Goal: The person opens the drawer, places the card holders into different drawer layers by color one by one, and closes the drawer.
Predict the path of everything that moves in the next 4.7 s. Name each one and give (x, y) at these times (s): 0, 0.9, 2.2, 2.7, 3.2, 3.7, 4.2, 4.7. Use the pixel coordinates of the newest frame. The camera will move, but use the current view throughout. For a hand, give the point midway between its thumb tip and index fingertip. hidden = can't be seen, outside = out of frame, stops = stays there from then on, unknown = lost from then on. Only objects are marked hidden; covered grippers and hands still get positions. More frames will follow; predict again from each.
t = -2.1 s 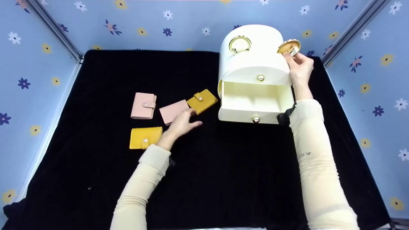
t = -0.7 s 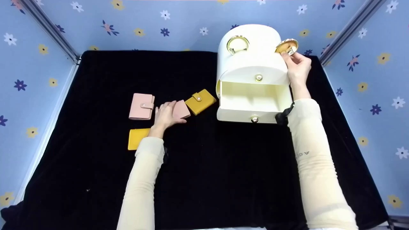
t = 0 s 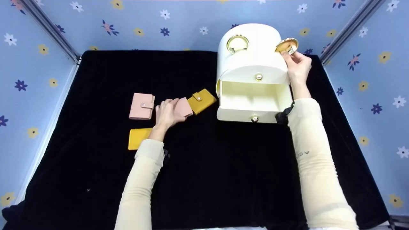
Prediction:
pink card holder: (178, 109) (192, 101) (237, 92) (248, 94) (249, 94) (242, 102) stops
left hand: (177, 106) (191, 98) (235, 89) (246, 92) (250, 91) (242, 88) (225, 82) (194, 82)

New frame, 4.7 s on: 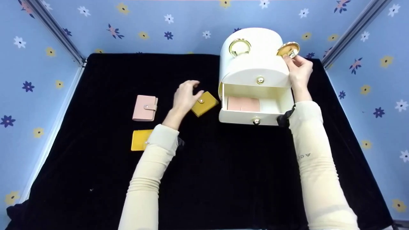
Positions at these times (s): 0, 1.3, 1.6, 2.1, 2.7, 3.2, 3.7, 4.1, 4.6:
pink card holder: (145, 108) (146, 108) (145, 108) (146, 107) (146, 107) (150, 102) (159, 101) (169, 99) (186, 98)
left hand: (197, 84) (146, 96) (144, 99) (144, 101) (145, 102) (148, 100) (158, 99) (167, 97) (182, 97)

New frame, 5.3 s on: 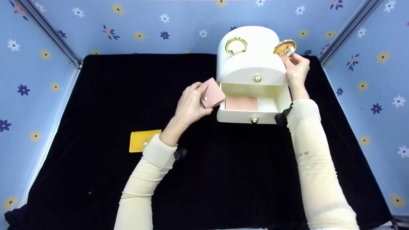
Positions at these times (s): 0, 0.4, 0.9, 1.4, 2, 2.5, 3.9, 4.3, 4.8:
pink card holder: (209, 95) (225, 90) (242, 88) (245, 90) (247, 89) (247, 97) (244, 98) stops
left hand: (205, 93) (221, 90) (238, 89) (241, 90) (243, 90) (244, 93) (248, 117) (249, 120) (251, 120)

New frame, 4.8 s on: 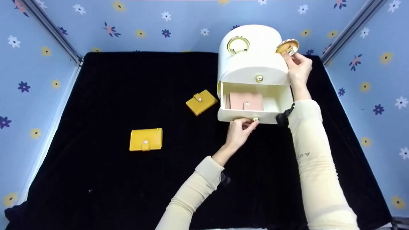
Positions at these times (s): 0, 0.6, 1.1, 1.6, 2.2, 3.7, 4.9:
wide white drawer with gold knob: (255, 112) (255, 106) (254, 95) (254, 90) stops
left hand: (252, 120) (252, 114) (251, 103) (249, 96) (249, 94) (244, 104) (245, 114)

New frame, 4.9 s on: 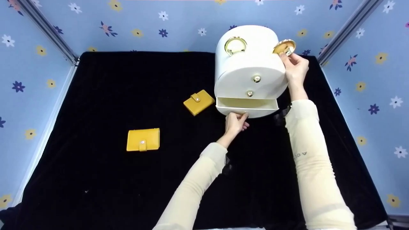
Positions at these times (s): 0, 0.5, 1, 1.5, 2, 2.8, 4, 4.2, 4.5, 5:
curved white drawer with gold knob: (247, 111) (248, 118) (249, 122) stops
left hand: (243, 114) (245, 126) (245, 133) (246, 138) (243, 140) (221, 141) (192, 108) (192, 104) (196, 99) (197, 97)

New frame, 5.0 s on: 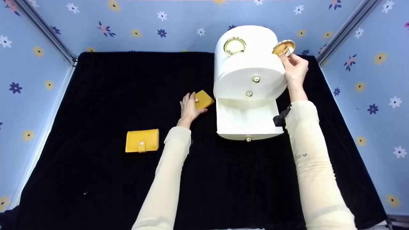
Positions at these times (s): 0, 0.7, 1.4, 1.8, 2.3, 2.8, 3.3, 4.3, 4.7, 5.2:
yellow card holder: (199, 102) (199, 102) (197, 104) (199, 106) (202, 108) (220, 113) (238, 115) (243, 125) stops
left hand: (196, 98) (195, 98) (193, 100) (194, 103) (197, 105) (215, 110) (233, 113) (243, 111) (236, 109) (221, 112)

